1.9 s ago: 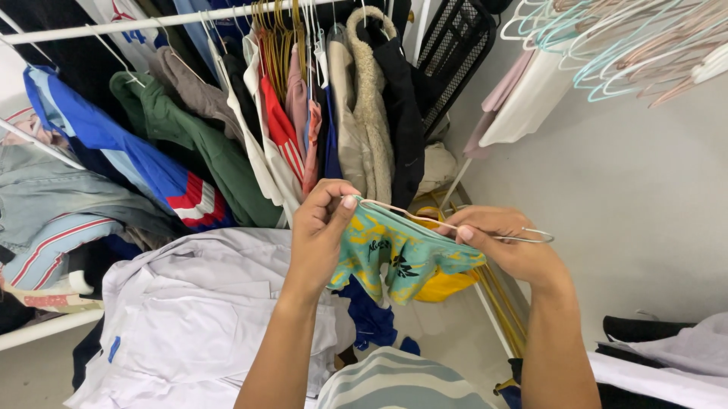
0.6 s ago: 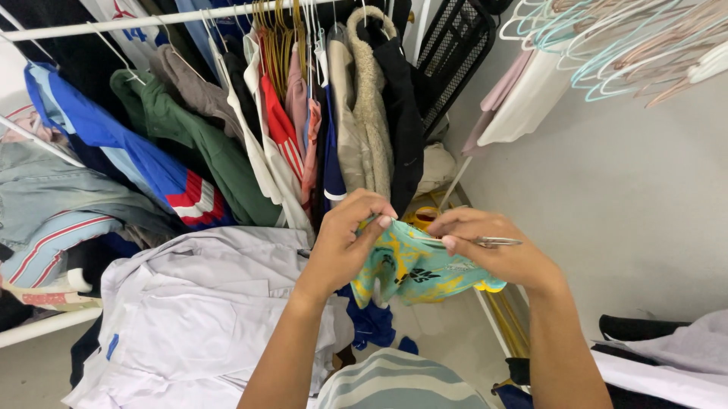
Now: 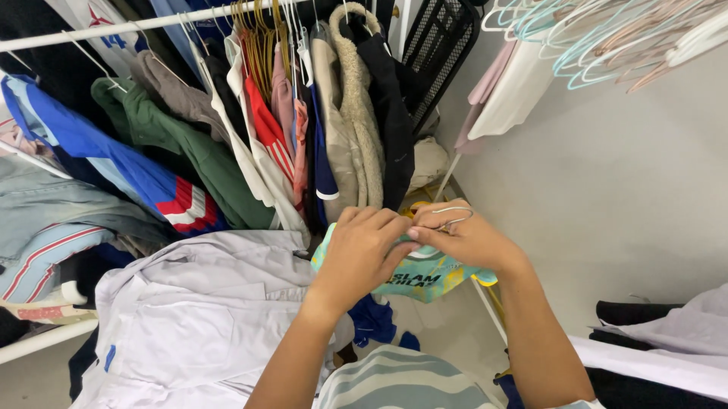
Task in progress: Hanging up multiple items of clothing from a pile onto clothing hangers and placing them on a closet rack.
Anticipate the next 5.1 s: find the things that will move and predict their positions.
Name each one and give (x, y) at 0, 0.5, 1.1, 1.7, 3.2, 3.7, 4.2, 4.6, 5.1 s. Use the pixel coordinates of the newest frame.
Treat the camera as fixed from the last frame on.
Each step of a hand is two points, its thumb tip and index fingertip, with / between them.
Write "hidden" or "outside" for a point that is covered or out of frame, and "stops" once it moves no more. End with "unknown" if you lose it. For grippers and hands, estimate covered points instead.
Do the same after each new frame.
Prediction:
green and yellow jersey: (419, 273) (386, 252) (384, 252) (393, 245) (580, 349) (616, 346) (671, 317) outside outside
thin pink wire hanger: (432, 229) (386, 204) (372, 196) (382, 204) (644, 260) (673, 295) outside outside outside
left hand: (414, 245)/(405, 229) (363, 206)/(361, 204) (351, 199)/(347, 198) (360, 210)/(359, 204) (593, 243)/(588, 205) (589, 219)/(586, 207) outside outside outside
right hand: (412, 235)/(416, 239) (455, 235)/(452, 219) (461, 219)/(465, 196) (439, 208)/(442, 206) (635, 350)/(624, 313) (688, 390)/(672, 359) (654, 384)/(707, 357) outside outside

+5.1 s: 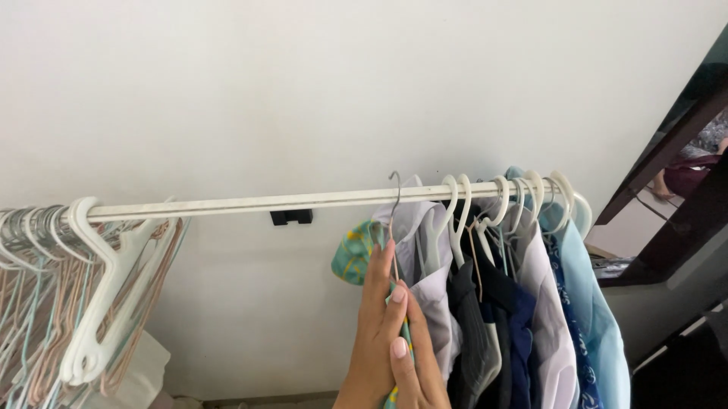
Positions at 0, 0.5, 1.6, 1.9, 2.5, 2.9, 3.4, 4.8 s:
green and yellow jersey: (362, 259) (391, 311) stops
left hand: (398, 289)/(391, 245) (379, 320)/(358, 272) outside unknown
right hand: (401, 341)/(406, 295) (379, 381)/(417, 334) outside outside unknown

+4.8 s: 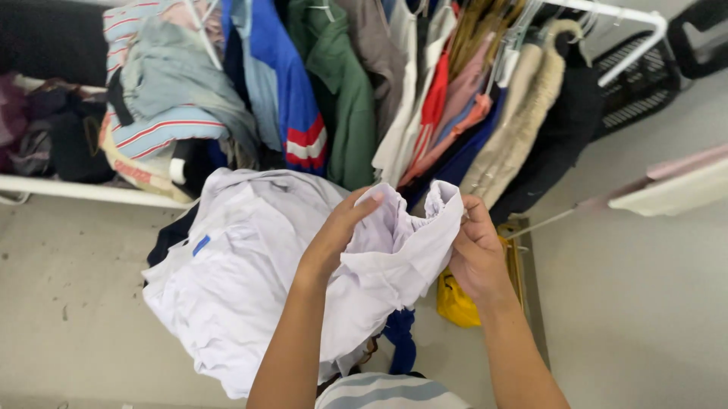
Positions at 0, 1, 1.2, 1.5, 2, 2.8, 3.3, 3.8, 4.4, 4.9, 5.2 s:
white shorts: (398, 250) (509, 254) (509, 258) (520, 279) (539, 305) (576, 322) (612, 333) (628, 339) (620, 344) stops
left hand: (377, 196)/(382, 189) (526, 202)/(501, 211) (526, 206)/(506, 211) (534, 235)/(545, 230) (603, 260)/(603, 258) (688, 283)/(682, 285) outside outside outside outside outside
right hand: (453, 227)/(455, 204) (599, 273)/(620, 268) (633, 281)/(642, 264) (648, 296)/(655, 282) (676, 323)/(680, 309) outside outside outside outside outside outside

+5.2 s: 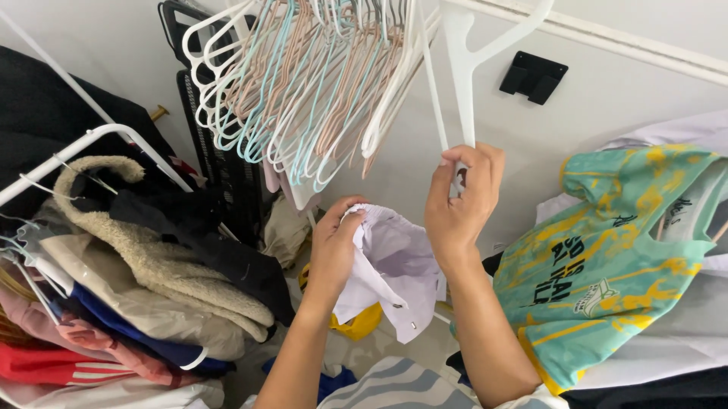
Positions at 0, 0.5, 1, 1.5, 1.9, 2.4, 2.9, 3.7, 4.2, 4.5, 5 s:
white shorts: (389, 270) (379, 268) (382, 296) (357, 316) (332, 316) (335, 303) (335, 299) (384, 301) (434, 271) (511, 260) (609, 254)
white plastic hanger: (457, 62) (437, 151) (413, 204) (373, 245) (352, 287) (350, 260) (331, 263) (351, 258) (436, 225) (527, 198) (674, 171)
left hand: (359, 213)/(366, 205) (382, 203)/(378, 209) (392, 234)/(390, 233) (351, 263)/(350, 249) (300, 259)/(295, 235) (323, 296)/(306, 275) (287, 271)/(279, 263) (314, 266)/(286, 233) (456, 276)/(410, 211) (531, 266)/(497, 179) (651, 221)/(643, 154)
right hand: (449, 160)/(451, 154) (414, 226)/(417, 226) (384, 262)/(415, 218) (395, 259)/(383, 256) (372, 283)/(364, 278) (357, 263)/(360, 257) (370, 282)/(372, 228) (414, 289)/(408, 276) (457, 311)/(458, 278) (510, 312)/(515, 275) (614, 288)/(627, 244)

